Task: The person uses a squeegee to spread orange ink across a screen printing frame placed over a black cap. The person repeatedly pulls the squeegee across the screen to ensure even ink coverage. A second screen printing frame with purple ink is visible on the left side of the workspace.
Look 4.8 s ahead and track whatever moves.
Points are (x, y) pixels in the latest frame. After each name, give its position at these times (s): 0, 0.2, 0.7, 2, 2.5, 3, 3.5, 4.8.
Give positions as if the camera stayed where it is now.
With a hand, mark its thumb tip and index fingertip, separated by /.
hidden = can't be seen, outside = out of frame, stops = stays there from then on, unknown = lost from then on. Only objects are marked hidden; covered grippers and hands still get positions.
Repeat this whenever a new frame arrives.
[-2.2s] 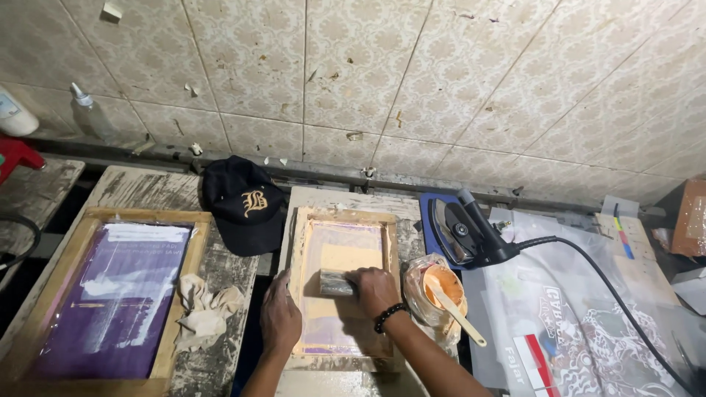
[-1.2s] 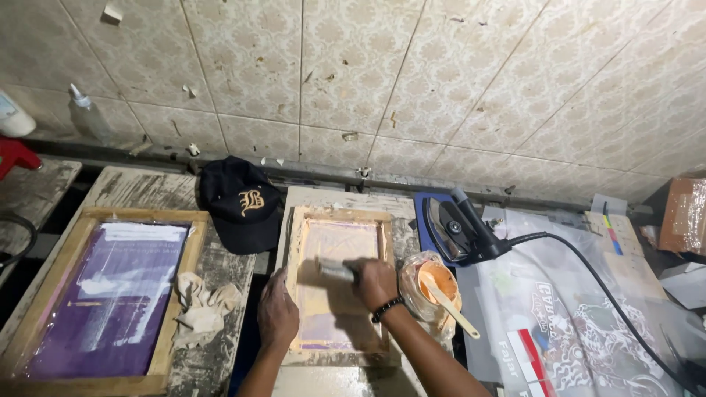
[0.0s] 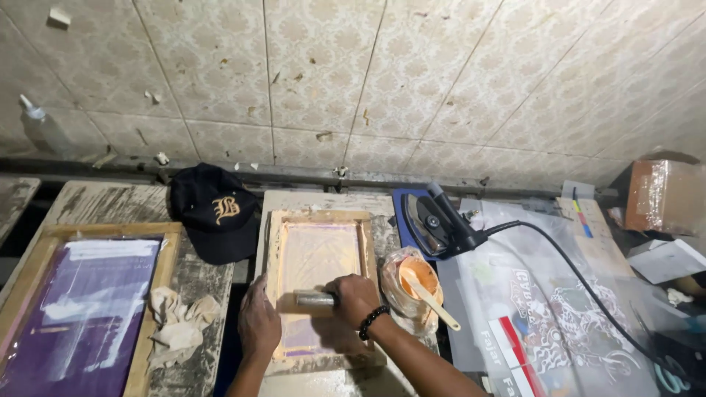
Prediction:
squeegee: (318, 299) (316, 251) (317, 237) (321, 253) (316, 274) (319, 266) (322, 259) (322, 285)
right hand: (334, 296)/(324, 292) (329, 251)/(325, 251) (334, 234)/(330, 239) (336, 253)/(329, 245) (328, 271)/(321, 265) (345, 268)/(325, 261) (340, 254)/(332, 249) (340, 279)/(326, 275)

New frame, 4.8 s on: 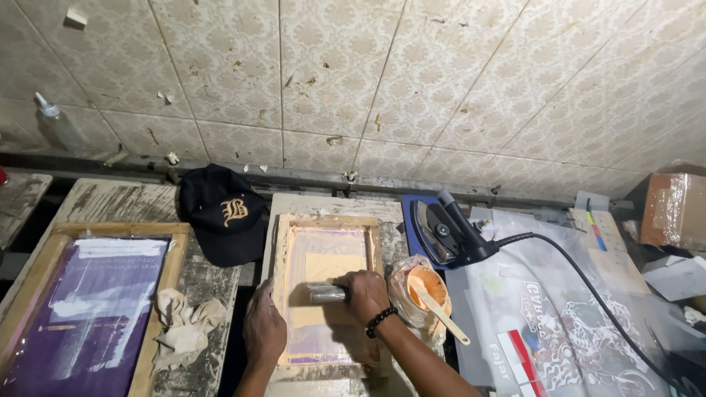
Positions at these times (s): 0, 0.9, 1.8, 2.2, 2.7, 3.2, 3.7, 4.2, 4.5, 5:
squeegee: (329, 292) (328, 290) (324, 261) (330, 313) (330, 293) (315, 247) (316, 330) (324, 283) (328, 246) (323, 297)
right hand: (347, 287)/(334, 282) (350, 294)/(331, 283) (336, 255)/(333, 254) (340, 309)/(335, 304) (343, 285)/(339, 289) (327, 242)/(326, 241) (325, 335)/(324, 323) (337, 285)/(330, 276) (341, 245)/(338, 240) (337, 299)/(331, 287)

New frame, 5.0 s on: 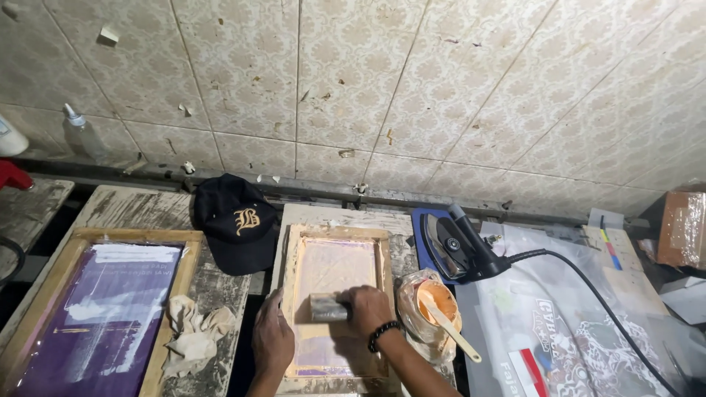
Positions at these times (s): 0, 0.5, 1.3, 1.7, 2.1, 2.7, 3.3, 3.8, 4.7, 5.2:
squeegee: (331, 308) (337, 272) (334, 283) (339, 301) (336, 306) (335, 289) (334, 279) (335, 255) (334, 279) (335, 253)
right hand: (345, 309)/(339, 298) (347, 268)/(343, 265) (349, 280)/(340, 273) (357, 293)/(343, 295) (353, 302)/(343, 297) (346, 284)/(343, 278) (346, 277)/(343, 273) (351, 252)/(342, 248) (351, 282)/(341, 273) (350, 250)/(343, 247)

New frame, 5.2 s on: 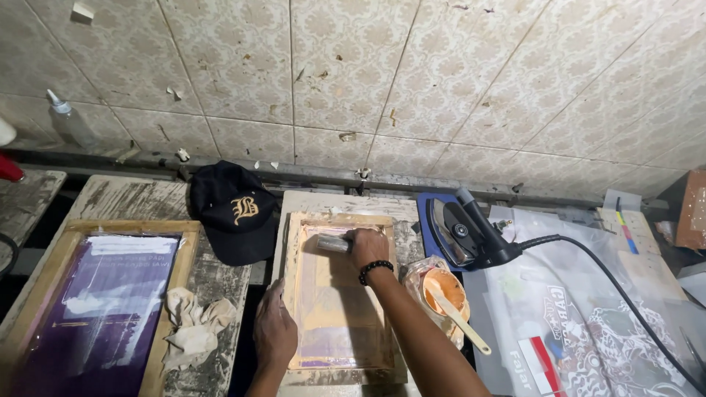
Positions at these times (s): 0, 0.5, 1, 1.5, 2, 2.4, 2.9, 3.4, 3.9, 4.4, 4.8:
squeegee: (336, 243) (338, 332) (335, 290) (333, 242) (338, 332) (381, 331) (383, 331) (388, 326) (391, 320) stops
left hand: (279, 307)/(283, 280) (278, 309)/(281, 280) (278, 308)/(283, 280) (279, 305)/(282, 280) (292, 310)/(280, 282) (296, 313)/(280, 280) (294, 312)/(281, 280) (294, 307)/(280, 277) (295, 300)/(281, 269) (293, 310)/(280, 278) (270, 307)/(277, 288)
right hand: (352, 240)/(344, 237) (350, 327)/(354, 327) (347, 296)/(343, 281) (347, 241)/(342, 236) (351, 337)/(337, 318) (379, 320)/(409, 314) (381, 323)/(412, 317) (385, 317)/(415, 308) (390, 313)/(422, 306) (390, 320)/(415, 309) (392, 315)/(401, 321)

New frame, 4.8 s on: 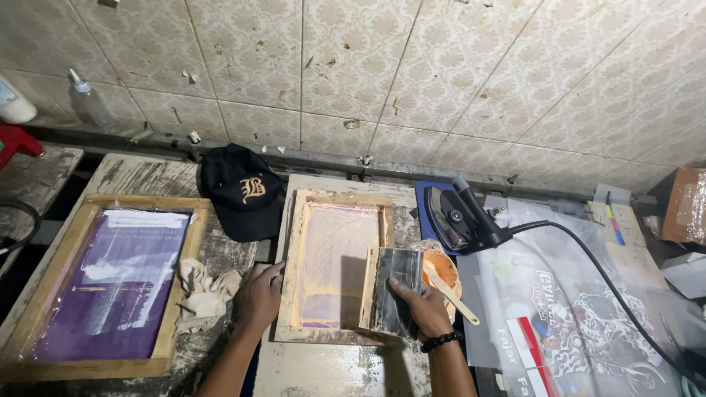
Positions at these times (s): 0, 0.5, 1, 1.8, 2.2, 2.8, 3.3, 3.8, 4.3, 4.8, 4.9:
squeegee: (390, 291) (383, 295) (383, 302) (375, 282) (347, 220) (337, 260) (333, 222) (331, 285) (336, 261) (329, 228) (328, 245)
left hand: (275, 279)/(282, 262) (277, 278)/(276, 259) (272, 278)/(286, 249) (273, 275)/(272, 258) (299, 277)/(291, 252) stops
right hand: (390, 282)/(398, 291) (383, 285)/(412, 282) (381, 288)/(412, 295) (376, 273)/(403, 272) (355, 231)/(354, 232) (355, 261)/(352, 267) (353, 214)/(340, 217) (342, 279)/(346, 285) (350, 262)/(342, 257) (346, 223)/(341, 226) (339, 238)/(339, 241)

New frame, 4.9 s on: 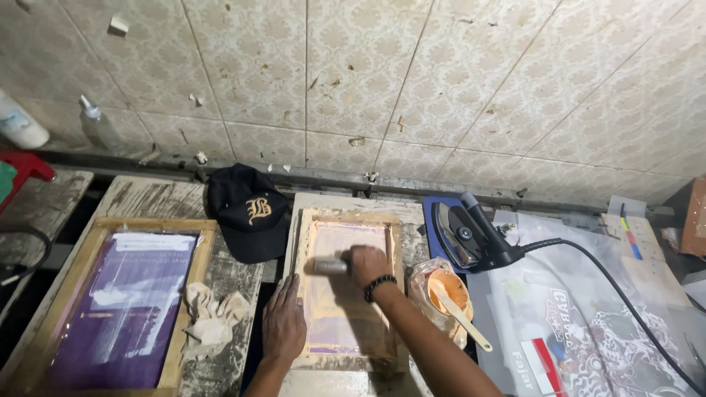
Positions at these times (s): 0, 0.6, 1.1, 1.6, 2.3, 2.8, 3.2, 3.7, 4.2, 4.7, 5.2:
squeegee: (334, 266) (341, 263) (344, 232) (341, 304) (347, 235) (340, 291) (346, 305) (391, 323) (392, 330) (389, 329) (390, 325)
right hand: (345, 258)/(345, 261) (353, 265)/(348, 258) (358, 234)/(355, 236) (353, 300)/(357, 306) (363, 235)/(360, 240) (352, 289)/(348, 283) (359, 315)/(359, 309) (389, 313)/(420, 303) (390, 322)/(420, 321) (388, 320)/(421, 312) (391, 315)/(420, 309)

